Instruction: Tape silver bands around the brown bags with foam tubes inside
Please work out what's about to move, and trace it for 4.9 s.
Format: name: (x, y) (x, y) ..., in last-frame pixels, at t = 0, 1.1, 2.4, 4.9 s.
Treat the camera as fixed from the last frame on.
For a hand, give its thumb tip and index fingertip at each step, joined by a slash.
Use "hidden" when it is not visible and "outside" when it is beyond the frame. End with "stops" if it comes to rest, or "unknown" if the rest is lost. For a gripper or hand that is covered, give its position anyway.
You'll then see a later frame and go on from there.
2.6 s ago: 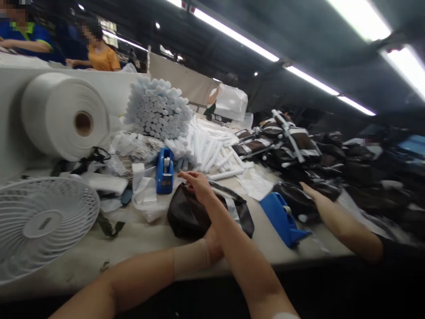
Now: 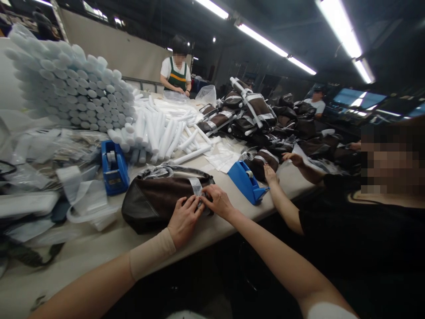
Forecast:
brown bag: (166, 198) (166, 198) (180, 196) (184, 205)
silver band: (197, 187) (197, 187) (206, 188) (206, 194)
left hand: (196, 212)/(205, 203) (206, 202)/(208, 189) (188, 170)/(180, 178) (71, 170)/(59, 180)

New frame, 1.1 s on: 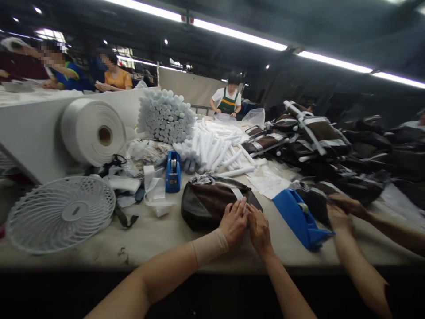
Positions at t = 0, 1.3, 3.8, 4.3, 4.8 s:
brown bag: (216, 204) (220, 209) (226, 216) stops
silver band: (238, 195) (246, 208) (246, 215) stops
left hand: (244, 223)/(247, 210) (229, 187)/(220, 193) (150, 169)/(142, 174) (154, 186)/(144, 186) unknown

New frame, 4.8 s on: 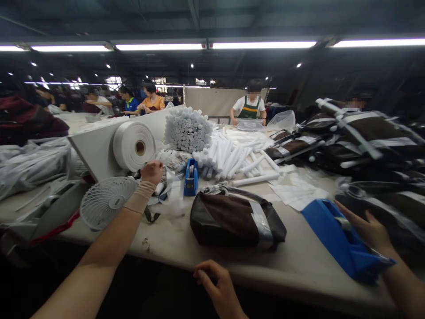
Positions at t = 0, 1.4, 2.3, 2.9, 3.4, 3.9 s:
brown bag: (236, 220) (236, 220) (236, 220) (236, 220) (234, 221) (266, 251)
silver band: (261, 222) (261, 222) (261, 222) (261, 222) (265, 223) (326, 260)
silver band: hidden (220, 250) (237, 274) (224, 284) (247, 276) hidden
right hand: (201, 273)/(196, 272) (249, 245)/(219, 245) (232, 280)/(234, 281) (227, 295)/(220, 298) (249, 268)/(240, 273) unknown

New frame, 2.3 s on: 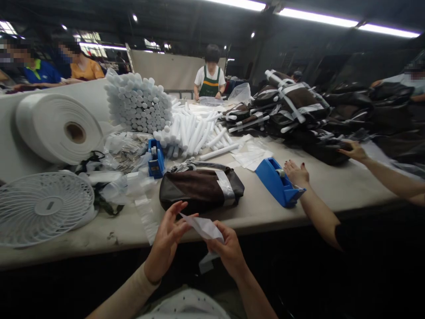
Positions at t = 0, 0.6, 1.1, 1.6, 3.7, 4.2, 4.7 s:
brown bag: (201, 189) (201, 189) (203, 190) (228, 206) (202, 191) hidden hidden
silver band: (225, 186) (225, 186) (229, 185) (270, 199) hidden hidden hidden
silver band: (206, 230) (196, 242) (216, 229) hidden hidden hidden (192, 258)
left hand: (187, 223)/(183, 201) (196, 225)/(195, 200) (178, 183)/(177, 185) (177, 201)/(178, 198) (200, 175)/(201, 171) unknown
right hand: (202, 237)/(205, 237) (199, 249)/(194, 253) (217, 223)/(211, 229) unknown

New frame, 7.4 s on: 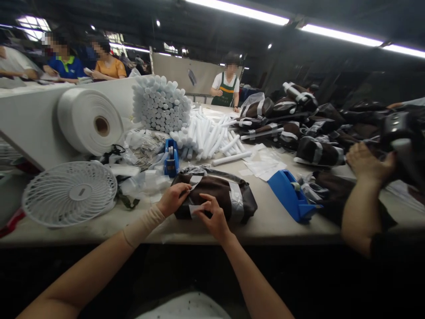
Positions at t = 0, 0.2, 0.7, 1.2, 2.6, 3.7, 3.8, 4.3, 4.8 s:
silver band: (195, 188) (195, 188) (196, 197) (199, 190) (199, 191) (201, 191) (201, 192) (202, 190) (202, 195)
left hand: (188, 191)/(190, 191) (191, 198)/(194, 199) (188, 190)/(189, 192) (198, 197)/(201, 200) (203, 213)/(204, 203) (195, 213)/(204, 205) stops
right hand: (194, 211)/(197, 198) (191, 217)/(191, 215) (194, 196)/(196, 196) (200, 196)/(200, 196) (194, 175)/(196, 170) (209, 210)/(202, 201) (209, 210)/(202, 201) (208, 203)/(202, 198) (186, 187)/(192, 182)

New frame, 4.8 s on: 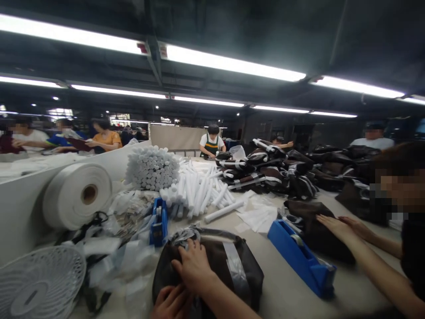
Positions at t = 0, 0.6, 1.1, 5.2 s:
silver band: (191, 271) (191, 281) (188, 269) (189, 270)
right hand: (172, 260)/(180, 250) (175, 246)/(174, 246) (166, 213)/(166, 216) (188, 290)/(196, 283)

